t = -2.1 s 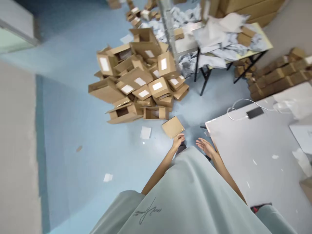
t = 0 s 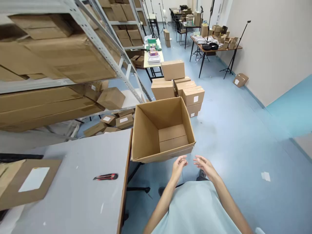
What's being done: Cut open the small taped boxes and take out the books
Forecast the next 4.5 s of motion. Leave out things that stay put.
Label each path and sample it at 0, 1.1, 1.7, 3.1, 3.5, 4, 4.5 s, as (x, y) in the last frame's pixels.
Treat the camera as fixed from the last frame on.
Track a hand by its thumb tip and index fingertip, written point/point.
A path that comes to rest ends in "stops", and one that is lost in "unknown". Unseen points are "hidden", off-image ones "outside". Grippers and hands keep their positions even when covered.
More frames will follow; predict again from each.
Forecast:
left hand: (187, 160)/(187, 158) (219, 77)/(220, 78) (206, 55)/(205, 59) (167, 25)/(167, 26) (162, 18)/(163, 19) (155, 16)/(155, 19) (151, 15)/(151, 18)
right hand: (197, 158)/(194, 157) (231, 80)/(227, 84) (215, 50)/(212, 55) (173, 25)/(174, 28) (167, 20)/(168, 23) (161, 16)/(163, 19) (156, 15)/(158, 19)

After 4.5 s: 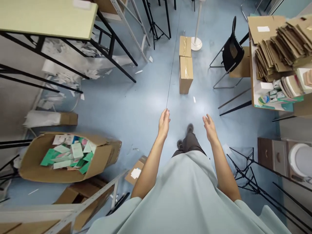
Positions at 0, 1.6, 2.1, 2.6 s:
taped cardboard box: (186, 70) (167, 71) (169, 73) (170, 51)
right hand: (203, 116)/(205, 113) (168, 69)/(173, 72) (179, 66)/(179, 69) (188, 47)/(189, 50)

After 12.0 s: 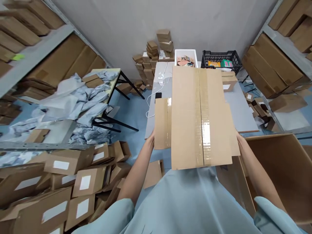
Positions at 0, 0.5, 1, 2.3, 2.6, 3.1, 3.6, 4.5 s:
taped cardboard box: hidden (173, 101) (176, 86) (176, 86) (176, 86) (172, 104) (168, 92) (175, 80)
taped cardboard box: hidden (187, 108) (189, 105) (193, 77) (193, 81) stops

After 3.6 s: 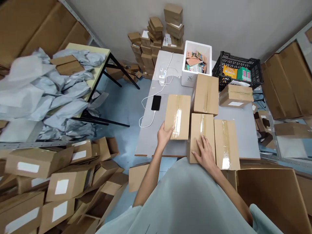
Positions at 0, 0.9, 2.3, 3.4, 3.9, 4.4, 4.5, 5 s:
small taped box with white label: (236, 96) (236, 96) (236, 96) hidden (249, 103) (248, 99) (248, 103) (248, 103)
taped cardboard box: (177, 117) (185, 92) stops
taped cardboard box: (226, 144) (224, 142) (231, 125) (226, 123) (228, 115) (228, 94) (232, 95) (231, 97)
left hand: (174, 126)/(168, 120) (214, 151)/(210, 139) (227, 127)/(221, 119) (231, 129)/(229, 122) (231, 133)/(235, 120) (231, 112)/(235, 107) (233, 118)/(235, 112) (197, 149)/(187, 144)
right hand: (193, 151)/(196, 139) (230, 148)/(236, 143) (239, 131)/(233, 127) unknown

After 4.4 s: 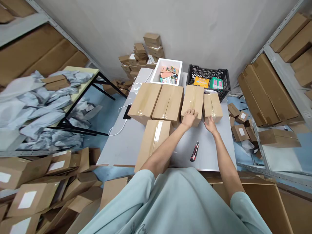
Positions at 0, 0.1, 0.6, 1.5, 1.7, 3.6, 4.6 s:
taped cardboard box with white label: (154, 143) (154, 143) (155, 146) (152, 156) (160, 149) (150, 163) (158, 149)
left hand: (193, 121)/(198, 115) (193, 128)/(196, 120) (146, 162)/(143, 157) (136, 160)/(142, 150) (130, 151)/(134, 143) (122, 161)/(136, 155) (137, 150)/(145, 149)
right hand: (204, 122)/(207, 116) (204, 125)/(208, 120) (170, 163)/(173, 155) (178, 153)/(184, 139) (181, 154)/(187, 143) (180, 168)/(183, 158) (178, 162)/(179, 156)

